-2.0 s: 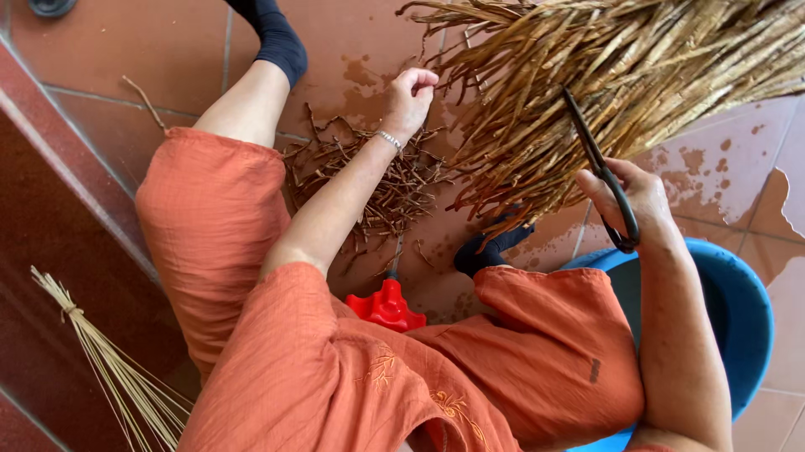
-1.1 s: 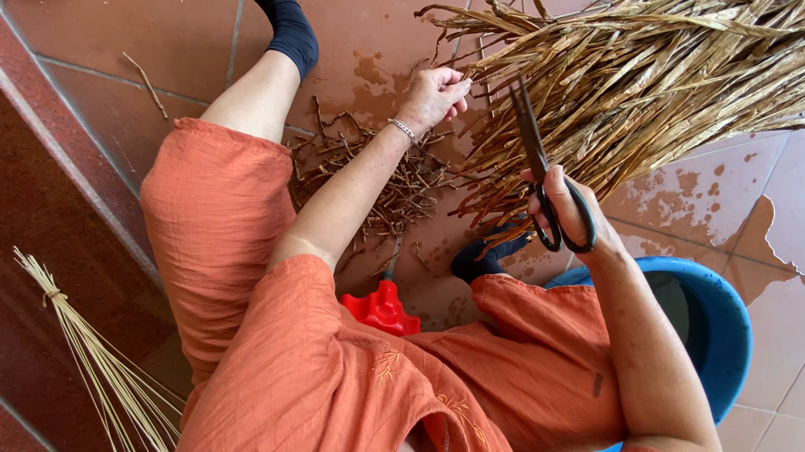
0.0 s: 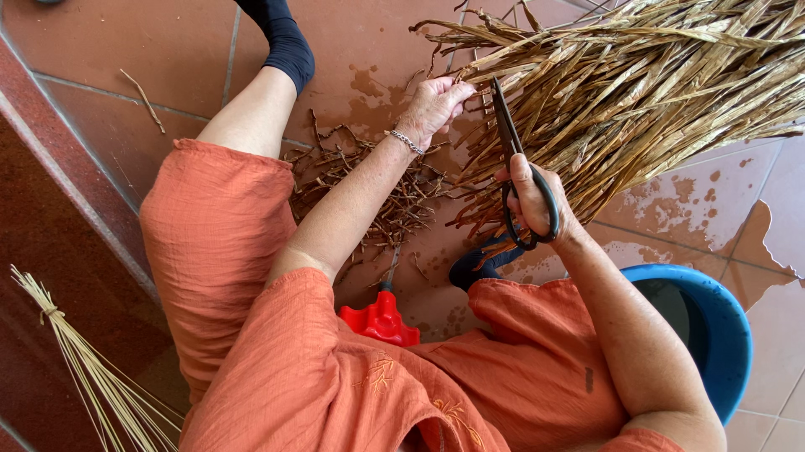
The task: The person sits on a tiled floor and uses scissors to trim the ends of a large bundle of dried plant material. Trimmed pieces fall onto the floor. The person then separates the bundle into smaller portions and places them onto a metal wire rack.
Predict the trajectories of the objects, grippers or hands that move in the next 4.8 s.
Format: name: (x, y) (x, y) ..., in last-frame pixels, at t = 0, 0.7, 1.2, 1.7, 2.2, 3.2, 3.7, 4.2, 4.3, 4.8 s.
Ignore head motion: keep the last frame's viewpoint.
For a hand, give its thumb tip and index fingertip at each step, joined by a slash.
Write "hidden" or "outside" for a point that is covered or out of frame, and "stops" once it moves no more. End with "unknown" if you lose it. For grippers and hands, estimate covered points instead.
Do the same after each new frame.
black-handled scissors: (517, 169) (508, 171) (545, 165) (540, 180) (531, 181) (536, 178) (533, 184) (523, 187) (522, 186) (517, 178)
left hand: (471, 86)/(469, 98) (446, 115)/(453, 126) (427, 155)/(436, 148) (484, 112)/(481, 105) (476, 140)/(473, 135) (479, 151)/(475, 149) (458, 124)/(455, 94) (471, 108)/(474, 111) (470, 118)/(476, 121) (474, 132)/(481, 145)
right hand: (520, 156)/(501, 181) (511, 160)/(493, 175) (549, 149)/(520, 173) (550, 169)/(524, 188) (541, 168)/(515, 189) (541, 166)/(521, 183) (538, 170)/(520, 193) (527, 179)/(517, 200) (523, 177)/(513, 199) (515, 170)/(508, 190)

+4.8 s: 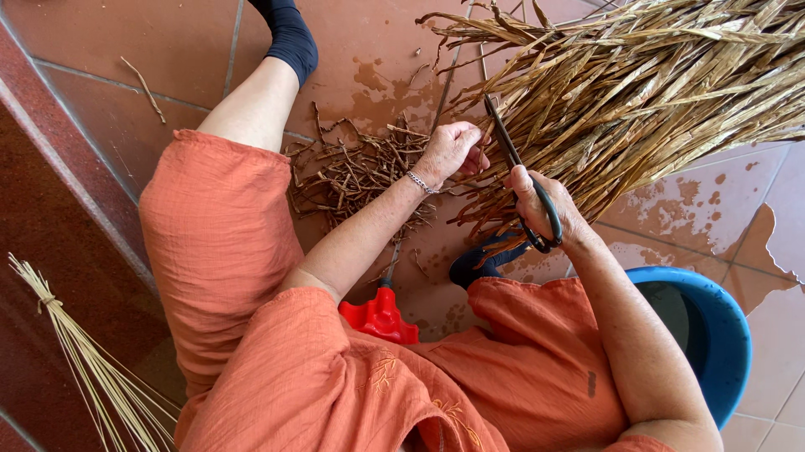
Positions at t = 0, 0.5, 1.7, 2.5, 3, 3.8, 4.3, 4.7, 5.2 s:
black-handled scissors: (521, 176) (526, 181) (521, 174) (516, 179) (514, 169) (514, 183) (538, 171) (511, 141) (517, 143)
left hand: (478, 128)/(485, 141) (469, 151)/(470, 154) (471, 107)/(469, 110) (467, 107)/(466, 121) (477, 123)/(477, 134) outside outside (466, 67)/(464, 62) (468, 75)/(465, 71)
right hand: (519, 168)/(511, 188) (517, 182)/(528, 205) (527, 164)/(512, 187) (518, 169)/(511, 191) (517, 161)/(505, 185) (518, 177)/(498, 196) (558, 163)/(511, 178) (530, 129)/(493, 154) (521, 128)/(498, 157)

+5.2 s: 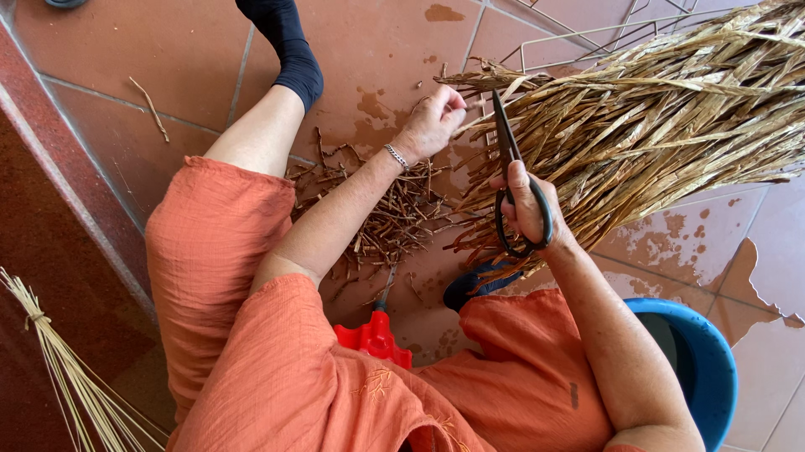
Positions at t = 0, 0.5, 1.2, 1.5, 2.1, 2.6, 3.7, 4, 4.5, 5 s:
black-handled scissors: (513, 176) (504, 207) (514, 189) (524, 194) (506, 189) (534, 188) (501, 218) (486, 208) (523, 193) (525, 197)
left hand: (468, 108)/(464, 105) (433, 128)/(431, 111) (416, 175)/(426, 166) (471, 125)/(476, 89) (463, 137)/(462, 144) (432, 170)/(450, 135) (433, 161)/(435, 158) (435, 168)/(432, 169) (444, 79)/(437, 86) (476, 92)/(487, 81)
right hand: (518, 163)/(495, 188) (519, 194)/(488, 215) (525, 174)/(495, 196) (541, 173)/(504, 199) (512, 179)/(493, 200) (538, 179)/(513, 197) (505, 210)/(490, 225) (480, 201)/(480, 220) (541, 169)/(502, 194) (543, 179)/(504, 203)

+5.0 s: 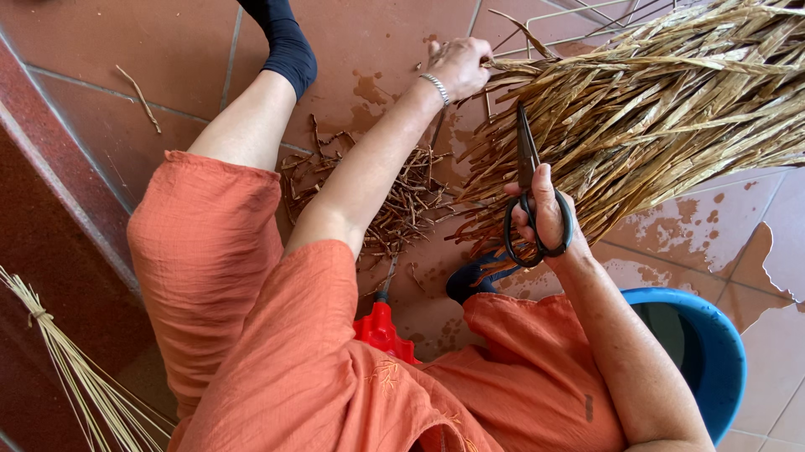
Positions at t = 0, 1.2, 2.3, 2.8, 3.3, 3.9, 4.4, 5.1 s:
black-handled scissors: (530, 186) (512, 181) (520, 173) (523, 175) (523, 176) (522, 177) (524, 179) (514, 185)
left hand: (478, 73)/(491, 61) (447, 82)/(452, 62) (479, 91)/(476, 77) (466, 83)/(468, 82) (477, 81)/(479, 73) (478, 87)/(482, 80) (485, 84)/(482, 83) (479, 96)/(480, 86)
right hand: (548, 167)/(507, 191) (524, 170)/(496, 190) (531, 161)/(500, 181) (535, 162)/(504, 182) (535, 166)/(505, 184) (531, 168)/(504, 185) (533, 169)/(506, 186) (522, 179)/(502, 197)

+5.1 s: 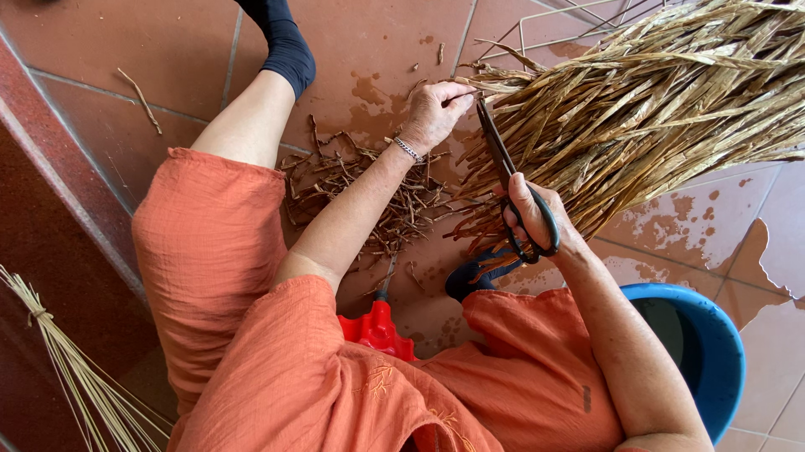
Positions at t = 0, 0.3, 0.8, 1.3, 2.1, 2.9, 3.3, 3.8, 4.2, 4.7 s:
black-handled scissors: (511, 182) (512, 177) (509, 178) (508, 178) (511, 182) (513, 172) (505, 163) (517, 168) (500, 196) (491, 192)
left hand: (475, 95)/(476, 85) (471, 103)/(475, 98) (472, 110)/(474, 107) (474, 118)/(475, 116) (472, 63)/(474, 59) (473, 69)/(463, 77) (476, 79)/(467, 84) (429, 88)/(433, 56) (427, 122)/(431, 124) (430, 148)/(429, 149)
right hand: (518, 175)/(499, 194) (516, 166)/(500, 186) (515, 167)/(498, 190) (506, 166)/(495, 194) (510, 172)/(494, 196) (538, 152)/(490, 177) (515, 147)/(486, 175) (520, 166)/(496, 181) (494, 194)/(493, 210) (471, 186)/(484, 205)

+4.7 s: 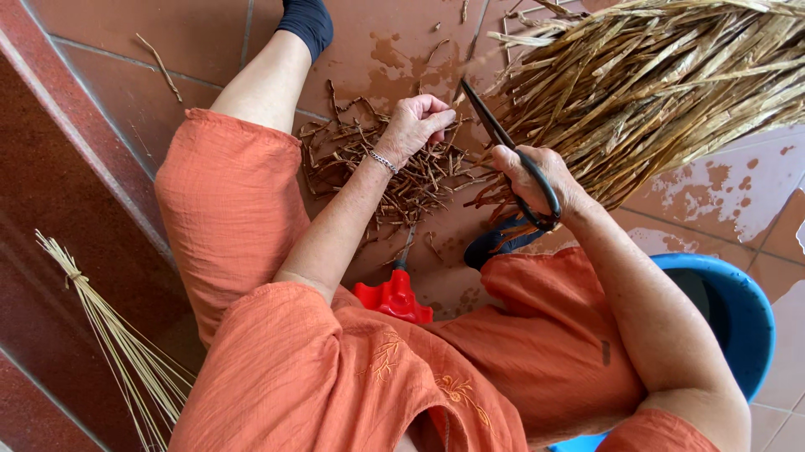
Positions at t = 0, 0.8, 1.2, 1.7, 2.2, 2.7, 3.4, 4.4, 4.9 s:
black-handled scissors: (516, 157) (735, 298) (618, 246) (598, 230) (604, 242) (605, 238) (645, 247) (638, 241) (626, 241)
large bundle of dried plant stalks: (635, 82) (635, 82) (590, 150) (576, 141) (567, 138) (568, 134) (566, 140) (528, 90) (531, 90)
left hand: (451, 113)/(450, 115) (538, 162)/(545, 88) (525, 94)/(528, 80) (505, 49)/(505, 26) (500, 38)/(492, 22) (509, 44)/(501, 41) (487, 76)/(517, 16) (518, 108)/(553, 77) (533, 76)/(550, 52)
right hand: (495, 150)/(507, 172) (749, 293)/(687, 267) (599, 241)/(617, 232) (575, 233)/(597, 220) (583, 242)/(594, 242) (585, 244)/(595, 243) (629, 246)/(623, 252) (618, 240)/(632, 231) (607, 242)/(621, 238)

